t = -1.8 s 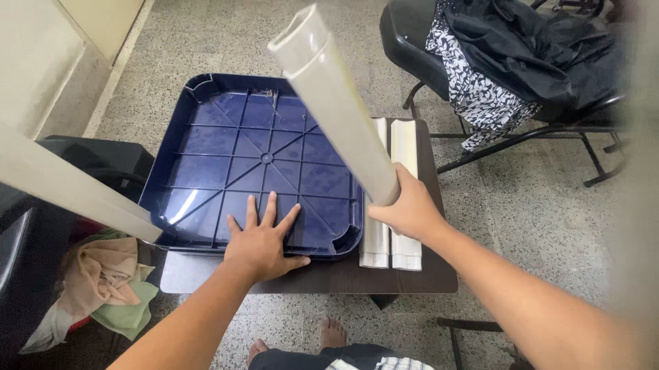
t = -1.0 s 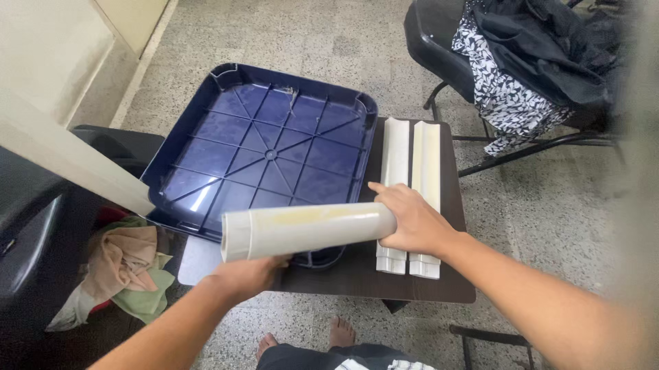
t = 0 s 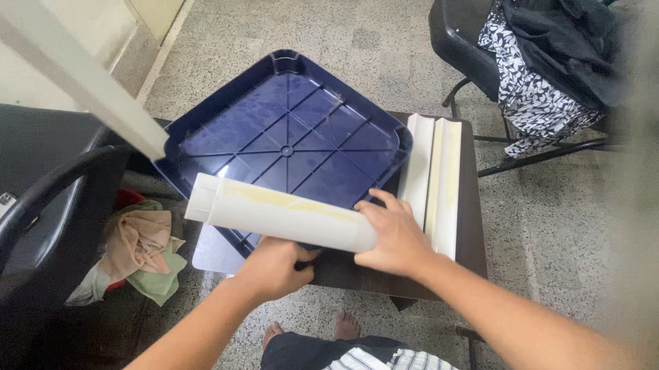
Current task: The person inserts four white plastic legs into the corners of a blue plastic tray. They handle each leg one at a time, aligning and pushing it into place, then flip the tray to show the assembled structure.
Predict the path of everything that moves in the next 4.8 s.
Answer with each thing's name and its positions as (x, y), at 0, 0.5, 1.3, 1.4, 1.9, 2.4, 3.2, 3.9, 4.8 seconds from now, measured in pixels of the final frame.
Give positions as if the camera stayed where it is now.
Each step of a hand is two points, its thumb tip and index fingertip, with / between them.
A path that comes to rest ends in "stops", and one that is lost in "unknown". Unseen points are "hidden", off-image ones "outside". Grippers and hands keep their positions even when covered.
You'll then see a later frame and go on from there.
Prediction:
blue plastic tray: (285, 154) (281, 159) (286, 162) (286, 162) (280, 164) (284, 167) stops
white plastic leg: (288, 217) (324, 164) (307, 184) (328, 156) (330, 178) (311, 211) (444, 135) (389, 130) (472, 177)
left hand: (308, 274)/(317, 254) (314, 263)/(315, 230) (265, 271)/(273, 260) (287, 269)/(289, 248) (301, 250)/(303, 246) (261, 268)/(273, 260) (269, 266)/(279, 259) (328, 279)/(326, 222) (329, 277)/(327, 221)
right hand: (361, 258)/(356, 211) (382, 222)/(385, 172) (371, 247)/(381, 215) (380, 223)/(390, 186) (387, 231)/(389, 190) (368, 281)/(378, 248) (395, 227)/(407, 202) (355, 226)/(371, 191) (362, 248)/(378, 236)

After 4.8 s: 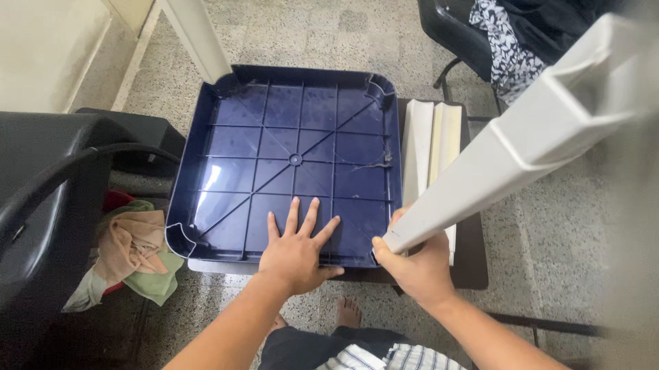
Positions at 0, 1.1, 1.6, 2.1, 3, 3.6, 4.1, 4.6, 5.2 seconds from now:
white plastic leg: (489, 168) (393, 141) (383, 135) (353, 137) (457, 157) (570, 147) (446, 145) (421, 123) (423, 155)
left hand: (341, 273)/(335, 216) (342, 273)/(336, 215) (342, 273)/(335, 214) (341, 275)/(329, 214) (345, 207)/(340, 171) (358, 264)/(347, 186) (332, 277)/(319, 211) stops
right hand: (375, 244)/(392, 231) (370, 244)/(389, 202) (369, 240)/(386, 202) (372, 244)/(381, 198) (434, 218)/(406, 213) (403, 224)/(416, 191) (377, 252)/(390, 223) (374, 238)/(389, 205) (374, 248)/(387, 215)

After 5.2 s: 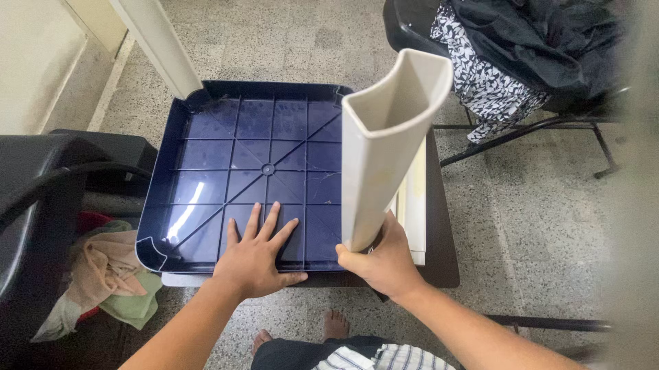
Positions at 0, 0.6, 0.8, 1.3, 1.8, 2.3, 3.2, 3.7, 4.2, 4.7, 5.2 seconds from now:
white plastic leg: (383, 159) (386, 225) (394, 234) (437, 183) (402, 186) (426, 178) (429, 177) (437, 179) (427, 181) (417, 196) (428, 214)
left hand: (307, 282)/(293, 220) (304, 281)/(292, 218) (303, 279)/(291, 218) (306, 282)/(292, 219) (306, 282)/(292, 218) (306, 281)/(292, 219) (429, 235)/(439, 181) (420, 247)/(432, 206) (413, 249)/(420, 216) (416, 260)/(418, 215) (407, 265)/(410, 213)
right hand: (342, 251)/(354, 219) (326, 271)/(340, 225) (324, 272)/(355, 220) (349, 247)/(363, 232) (342, 250)/(355, 240) (352, 242)/(385, 186) (373, 201)/(430, 113) (387, 190)/(445, 126) (375, 192)/(429, 130) (351, 205)/(407, 138) (379, 216)/(430, 150)

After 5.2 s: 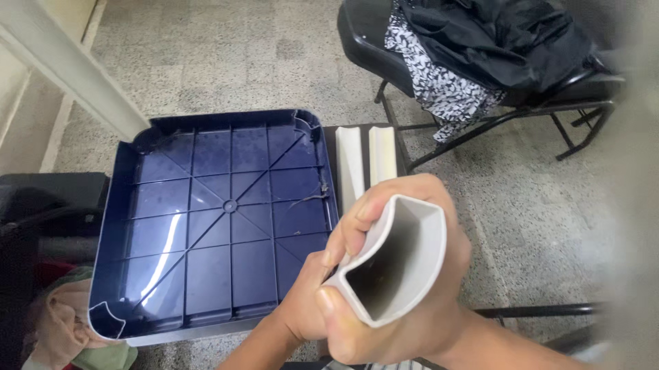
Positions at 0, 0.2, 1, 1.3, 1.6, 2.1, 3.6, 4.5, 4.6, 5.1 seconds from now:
blue plastic tray: (227, 212) (227, 212) (227, 212) (227, 212) (227, 212) (227, 212) (231, 220) (227, 233) stops
white plastic leg: (389, 261) (384, 248) (385, 243) (370, 254) (361, 273) (344, 308) (372, 251) (353, 229) (356, 229) (369, 222)
left hand: (380, 309)/(380, 249) (387, 304)/(390, 247) (380, 292)/(381, 280) (387, 303)/(395, 275) (389, 314)/(401, 285) (377, 289)/(391, 264) (290, 331)/(273, 254) (283, 335)/(282, 308) (284, 336)/(281, 309) (265, 320)/(248, 296)
right hand: (328, 288)/(370, 215) (321, 275)/(365, 206) (336, 278)/(371, 214) (332, 307)/(347, 243) outside/(224, 209) outside/(106, 66) (310, 282)/(354, 243) (354, 313)/(337, 266) (355, 306)/(338, 277) (348, 301)/(334, 283)

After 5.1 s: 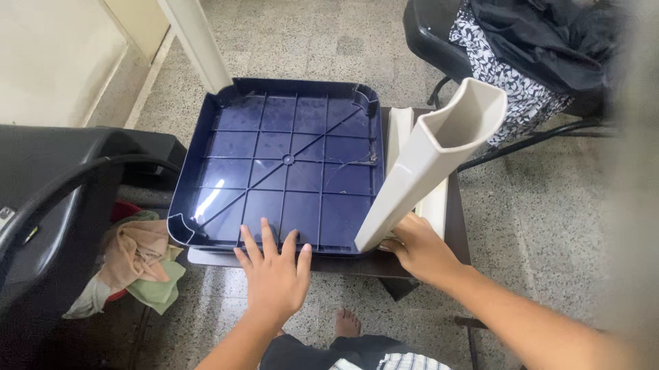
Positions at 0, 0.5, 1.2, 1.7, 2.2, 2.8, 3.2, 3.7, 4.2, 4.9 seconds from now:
blue plastic tray: (285, 164) (276, 157) (277, 147) (278, 146) (278, 148) (288, 139) (289, 143) (298, 146) (283, 150) (282, 155)
white plastic leg: (417, 173) (327, 191) (288, 199) (202, 205) (199, 214) (180, 193) (171, 185) (152, 167) (120, 163) (104, 162)
white plastic leg: (435, 206) (435, 206) (435, 206) (435, 206) (435, 206) (435, 206) (435, 206) (435, 206) (435, 206) (439, 174)
left hand: (306, 249)/(292, 229) (263, 239)/(254, 215) (241, 220)/(220, 192) (236, 240)/(232, 237) (329, 276)/(328, 241) (307, 240)/(308, 230) (277, 250)/(283, 239) (260, 252)/(269, 227) (283, 252)/(294, 235) (281, 255)/(291, 239)
right hand: (385, 244)/(375, 225) (346, 260)/(345, 245) (365, 196)/(361, 182) (347, 208)/(354, 203) (368, 193)/(369, 178) (356, 207)/(361, 196) (370, 207)/(371, 198) (351, 236)/(354, 207) (342, 253)/(350, 227) (437, 219)/(449, 187)

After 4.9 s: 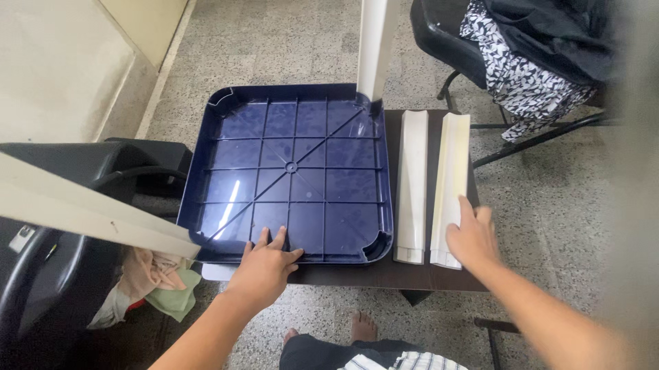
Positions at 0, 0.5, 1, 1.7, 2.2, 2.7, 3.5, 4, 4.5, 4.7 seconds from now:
white plastic leg: (451, 187) (460, 196) (456, 197) (451, 163) (446, 169) (427, 173) (434, 180) (418, 157) (406, 145) (392, 144)
left hand: (292, 268)/(301, 251) (294, 267)/(302, 251) (295, 267)/(304, 249) (395, 245)/(387, 221) (386, 256)/(382, 231) (373, 251)/(385, 223) (355, 272)/(344, 234) (385, 260)/(377, 242) (375, 264)/(373, 253) (371, 263)/(373, 253)
right hand: (450, 227)/(462, 194) (467, 229)/(434, 210) (439, 217)/(448, 172) (379, 197)/(406, 161) (374, 220)/(416, 161) (406, 227)/(371, 164) (376, 238)/(389, 190) (373, 216)/(389, 168) (367, 225)/(377, 175) (358, 225)/(364, 174)

